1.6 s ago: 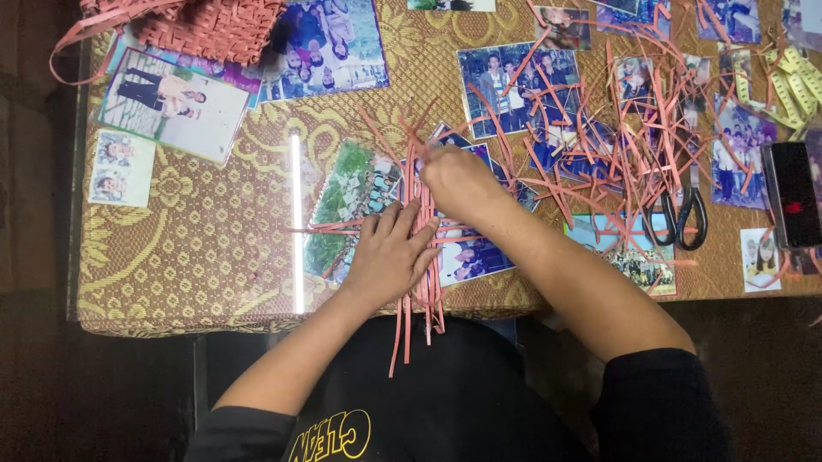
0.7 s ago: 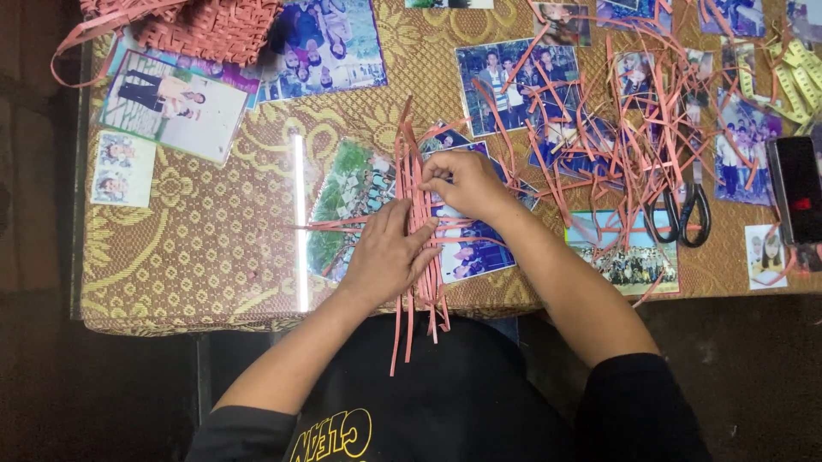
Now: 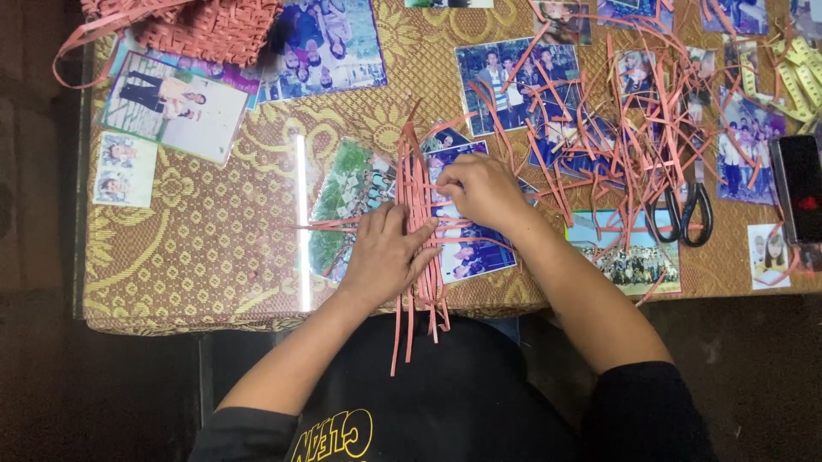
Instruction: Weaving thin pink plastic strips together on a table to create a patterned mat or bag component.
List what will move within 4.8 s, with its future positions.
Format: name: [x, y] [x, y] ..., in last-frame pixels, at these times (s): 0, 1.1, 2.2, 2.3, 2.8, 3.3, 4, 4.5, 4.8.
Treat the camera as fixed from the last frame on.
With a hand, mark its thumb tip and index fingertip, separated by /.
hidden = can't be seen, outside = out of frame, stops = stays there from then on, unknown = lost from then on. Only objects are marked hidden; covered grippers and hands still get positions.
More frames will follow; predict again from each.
left hand: [439, 251]/[434, 225] [439, 252]/[431, 226] [439, 252]/[435, 224] [438, 252]/[435, 223] [439, 251]/[435, 216] [443, 256]/[402, 209] stops
right hand: [441, 192]/[441, 188] [410, 193]/[419, 198] [425, 190]/[416, 180] [442, 187]/[441, 184] [451, 187]/[452, 188] [443, 186]/[447, 188] [404, 192]/[403, 192] [411, 195]/[413, 196] [433, 183]/[434, 180]

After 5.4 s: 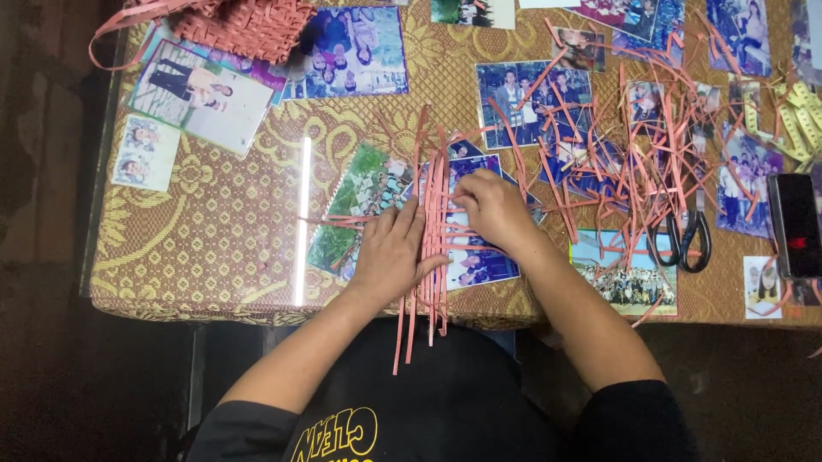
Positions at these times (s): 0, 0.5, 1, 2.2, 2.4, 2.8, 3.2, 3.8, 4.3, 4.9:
single thin pink plastic strip: [460, 196] [463, 195] hidden hidden hidden hidden hidden [484, 203] [479, 198] [474, 195]
right hand: [455, 200]/[457, 197] [456, 195]/[459, 198] [429, 180]/[425, 183] [429, 174]/[414, 174] [428, 167]/[411, 166] [414, 167]/[393, 157] [418, 155]/[402, 141] [487, 205]/[480, 201] [477, 198]/[473, 199] [471, 198]/[466, 199]

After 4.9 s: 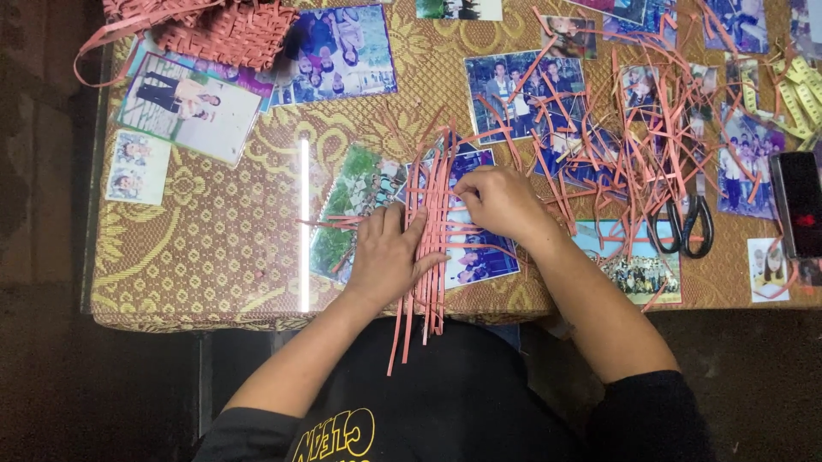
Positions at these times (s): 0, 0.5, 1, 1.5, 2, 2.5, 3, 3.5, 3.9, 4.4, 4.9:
single thin pink plastic strip: [467, 193] hidden hidden hidden hidden [478, 195] [471, 190] [463, 194] [447, 197] stops
right hand: [464, 196]/[460, 197] [412, 174]/[415, 166] [401, 156]/[415, 157] [377, 176]/[372, 182] [437, 157]/[437, 160] [476, 188]/[478, 190] [473, 191]/[469, 192] [470, 195]/[468, 194] [455, 193]/[448, 199] [465, 204]/[463, 198] [463, 195]/[461, 196]

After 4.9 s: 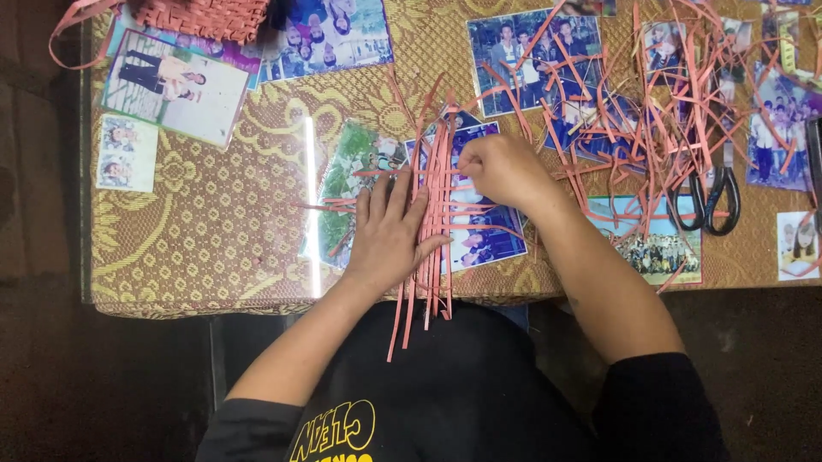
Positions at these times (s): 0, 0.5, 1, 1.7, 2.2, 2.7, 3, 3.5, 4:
single thin pink plastic strip: [448, 171] [438, 173] [431, 174] [433, 170] [426, 169] [422, 177] stops
left hand: [450, 239]/[424, 191] [451, 241]/[422, 190] [454, 241]/[421, 188] [457, 244]/[419, 191] [447, 235]/[412, 185] [449, 236]/[410, 187] [450, 235]/[408, 185] [449, 237]/[405, 184] [446, 238]/[402, 180]
right hand: [466, 172]/[464, 173] [457, 172]/[457, 170] [450, 182]/[444, 168] [446, 174]/[445, 174] [439, 167]/[442, 175] [438, 170]/[438, 177] [440, 169]/[442, 180] [430, 191]/[427, 176] [428, 190]/[426, 177]

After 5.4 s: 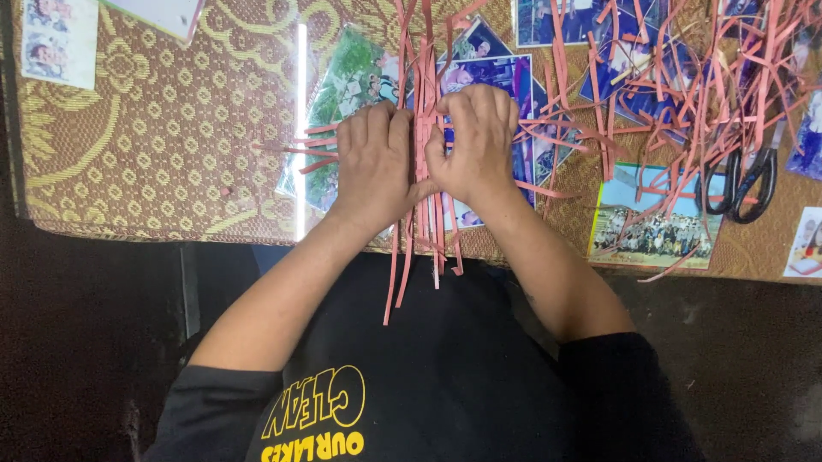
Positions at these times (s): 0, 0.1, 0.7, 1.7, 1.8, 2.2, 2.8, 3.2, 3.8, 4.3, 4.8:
left hand: [444, 189]/[408, 117] [447, 189]/[408, 118] [448, 183]/[408, 121] [391, 152]/[395, 136] [390, 150]/[398, 136] [393, 150]/[398, 142] [406, 147]/[402, 142] [417, 146]/[399, 130] [392, 137]/[392, 130] [394, 137]/[390, 135] [399, 134]/[395, 134]
right hand: [436, 134]/[442, 115] [435, 135]/[442, 116] [436, 132]/[443, 122] [440, 134]/[437, 124] [437, 140]/[438, 123] [435, 158]/[439, 125] [432, 152]/[438, 119] stops

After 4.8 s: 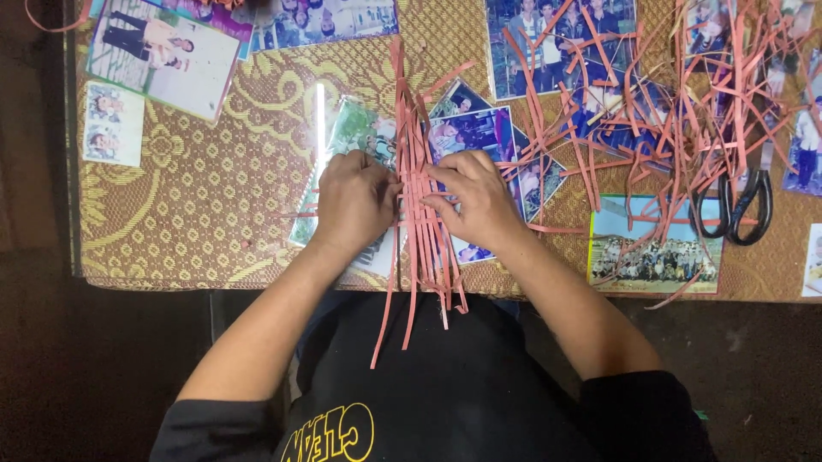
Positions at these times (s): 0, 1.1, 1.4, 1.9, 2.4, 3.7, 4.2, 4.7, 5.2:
left hand: [393, 184]/[389, 185] [393, 201]/[393, 199] [392, 205]/[394, 200] [396, 205]/[397, 198] [412, 188]/[396, 166] [412, 190]/[394, 177] [414, 191]/[398, 183] [413, 190]/[408, 179] [415, 189]/[401, 179]

